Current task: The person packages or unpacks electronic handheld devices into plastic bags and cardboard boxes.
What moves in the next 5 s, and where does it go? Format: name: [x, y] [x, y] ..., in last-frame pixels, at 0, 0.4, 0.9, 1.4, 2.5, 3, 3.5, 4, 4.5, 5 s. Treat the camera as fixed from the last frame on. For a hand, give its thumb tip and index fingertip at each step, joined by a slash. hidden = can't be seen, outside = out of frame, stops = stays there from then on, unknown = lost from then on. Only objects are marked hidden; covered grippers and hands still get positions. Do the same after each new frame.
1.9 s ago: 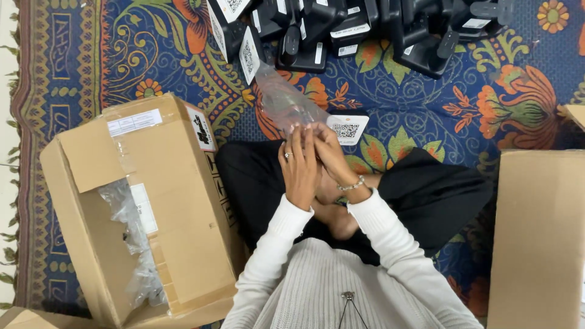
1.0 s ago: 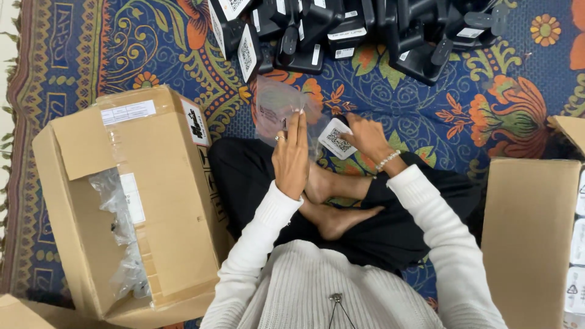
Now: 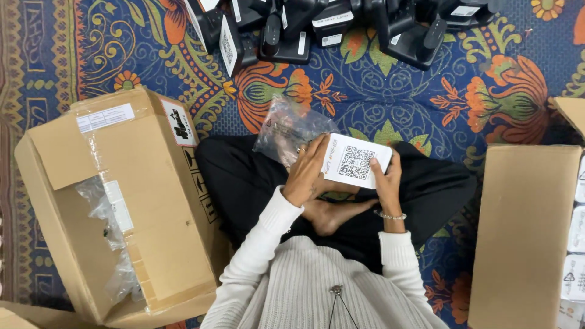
clear plastic bag: [291, 131] [303, 128] [328, 143] [346, 152] [345, 130] [349, 129] [348, 123] [345, 130] [338, 140] [329, 147]
black device with white QR code face: [356, 162] [348, 156] [333, 148] [336, 140] [339, 123] [348, 136] [348, 128] [345, 132] [339, 144] [329, 147]
left hand: [339, 180]/[327, 133] [350, 191]/[356, 157] [362, 194]/[376, 168] [373, 196]/[384, 178] [316, 147]/[309, 142] [321, 133]/[324, 113] [321, 119]/[329, 111] [320, 130]/[333, 103] [327, 169]/[337, 145] [321, 148]/[317, 131]
right hand: [373, 160]/[381, 149] [367, 165]/[381, 155] [362, 180]/[361, 168] [354, 175]/[354, 157] [393, 137]/[391, 135] [379, 134]/[377, 115] [373, 113]/[379, 106] [367, 127]/[360, 102] [348, 145]/[363, 112] [330, 151]/[337, 139]

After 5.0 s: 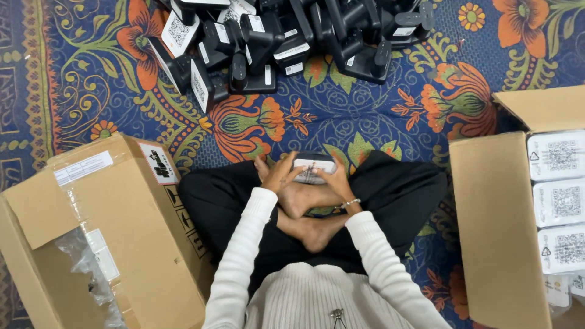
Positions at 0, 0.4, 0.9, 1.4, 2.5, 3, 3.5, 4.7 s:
clear plastic bag: [313, 167] [342, 157] [575, 272] outside outside hidden hidden hidden
black device with white QR code face: [313, 167] [342, 157] [581, 276] outside outside hidden hidden hidden
left hand: [305, 169]/[298, 153] [337, 147]/[331, 132] [463, 243]/[477, 221] [443, 235]/[450, 230] [438, 235]/[444, 228] [363, 185]/[355, 163] [368, 168]/[359, 133] [376, 171]/[365, 133]
right hand: [314, 170]/[319, 158] [353, 153]/[355, 146] outside/[579, 282] outside outside [508, 100]/[529, 88] [452, 19]/[455, 13] [473, 53]/[478, 51]

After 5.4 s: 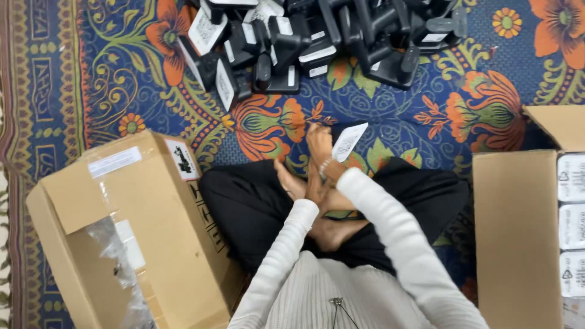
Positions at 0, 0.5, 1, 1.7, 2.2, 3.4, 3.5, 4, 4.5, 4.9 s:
black device with white QR code face: [346, 141] [317, 155] [313, 149] stops
clear plastic bag: hidden hidden [85, 262] [98, 198] [286, 163] [260, 181] [256, 187] [261, 189] [261, 189] [284, 190]
left hand: [328, 176]/[318, 154] [292, 171]/[276, 162] [104, 265]/[91, 258] [62, 229]/[76, 227] [245, 143]/[251, 145] [214, 159]/[221, 159] [212, 162]/[216, 160] [215, 167]/[218, 163] [218, 167]/[220, 163] [235, 162]/[239, 160]
right hand: [320, 131]/[322, 130] [280, 152]/[280, 143] [200, 230]/[196, 223] [212, 195]/[206, 190] [304, 171]/[311, 145] [295, 193]/[299, 172] [292, 196]/[294, 171] [283, 154]/[275, 155] [284, 153]/[277, 155] [303, 133]/[301, 133]

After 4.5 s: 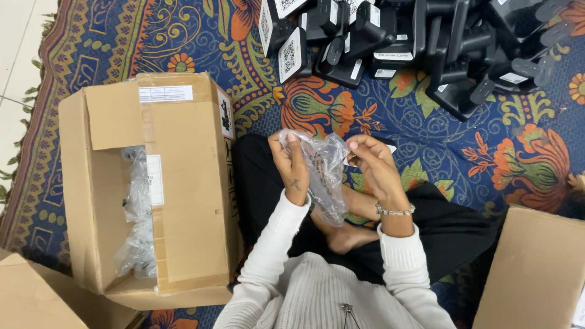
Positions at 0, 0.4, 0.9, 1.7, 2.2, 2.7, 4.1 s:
clear plastic bag: [324, 172] [345, 180] [346, 171] [339, 164] [354, 149] [353, 132] [365, 130]
left hand: [292, 137]/[293, 134] [305, 138]/[307, 138] [307, 141]/[301, 137] [288, 134]/[287, 133] [357, 126]/[357, 122] [316, 109]/[319, 110] [309, 111]/[309, 96]
right hand: [356, 145]/[347, 144] [386, 130]/[384, 130] [397, 132]/[400, 132] [397, 136]/[400, 137] [376, 124]/[379, 117] [403, 140]/[410, 127] [405, 158]/[417, 146]

